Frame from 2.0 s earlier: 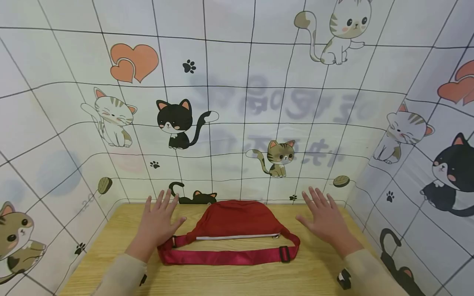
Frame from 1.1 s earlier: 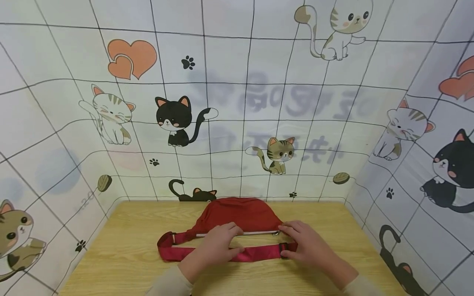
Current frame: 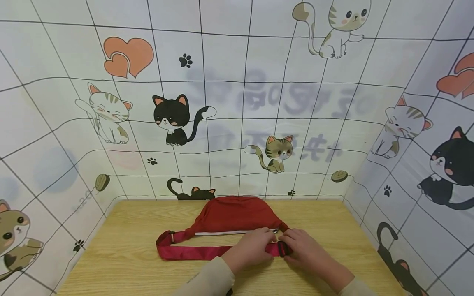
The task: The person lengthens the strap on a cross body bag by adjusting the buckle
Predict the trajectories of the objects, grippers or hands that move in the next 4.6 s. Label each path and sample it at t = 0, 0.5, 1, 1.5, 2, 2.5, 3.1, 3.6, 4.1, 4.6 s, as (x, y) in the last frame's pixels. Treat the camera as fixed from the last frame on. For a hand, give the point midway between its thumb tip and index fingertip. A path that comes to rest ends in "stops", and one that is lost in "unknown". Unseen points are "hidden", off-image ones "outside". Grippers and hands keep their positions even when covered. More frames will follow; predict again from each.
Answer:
left hand: (277, 251) (277, 248) (277, 244) (276, 240) (275, 237) (274, 237) (272, 237) (271, 238) (268, 238) (272, 239)
right hand: (285, 250) (285, 247) (285, 242) (284, 240) (284, 241) (282, 240) (282, 240) (280, 241) stops

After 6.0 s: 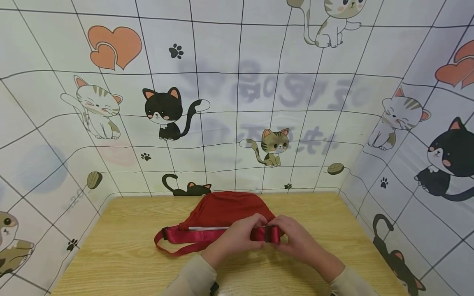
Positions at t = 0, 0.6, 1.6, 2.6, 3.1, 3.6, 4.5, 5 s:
left hand: (269, 235) (269, 236) (266, 236) (266, 235) (263, 234) (262, 234) (260, 234) (257, 232)
right hand: (272, 235) (270, 236) (279, 233) (274, 235) (282, 232) (284, 232) (277, 235) (286, 231)

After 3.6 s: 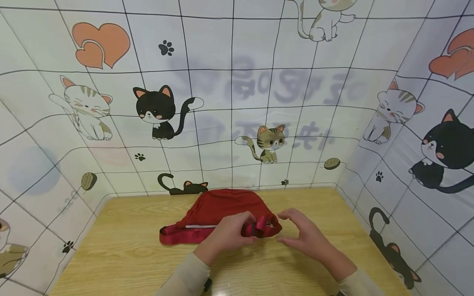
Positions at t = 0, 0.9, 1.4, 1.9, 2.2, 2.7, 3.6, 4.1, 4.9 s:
left hand: (259, 232) (257, 232) (254, 230) (254, 230) (252, 231) (248, 229) stops
right hand: (281, 229) (274, 232) (283, 228) (270, 230) (273, 229) (286, 227) (262, 228) (272, 224) (256, 226)

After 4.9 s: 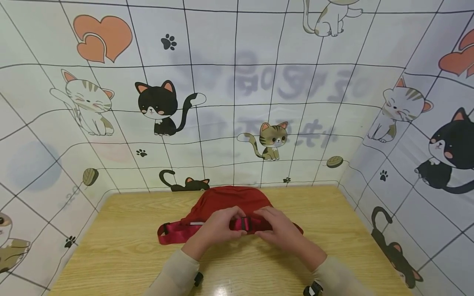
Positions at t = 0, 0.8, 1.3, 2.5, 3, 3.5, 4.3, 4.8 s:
left hand: (248, 226) (239, 225) stops

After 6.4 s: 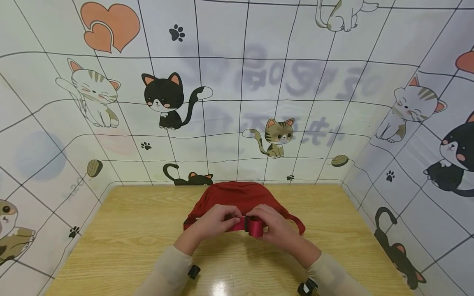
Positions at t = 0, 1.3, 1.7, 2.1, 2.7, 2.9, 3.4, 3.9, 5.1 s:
right hand: (252, 226) (254, 226) (262, 227) (264, 226) (275, 224) (280, 224) (262, 223) (260, 222) (279, 221)

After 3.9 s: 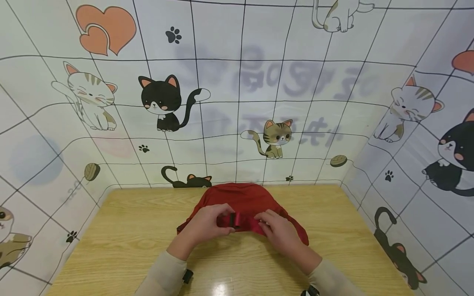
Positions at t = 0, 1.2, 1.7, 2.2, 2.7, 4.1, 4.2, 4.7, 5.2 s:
left hand: (237, 224) (234, 225) (238, 225) (227, 225) (234, 223) (232, 226) (232, 226) (231, 227) (229, 230)
right hand: (259, 224) (278, 223) (240, 223) (242, 225) (238, 225) (244, 225) stops

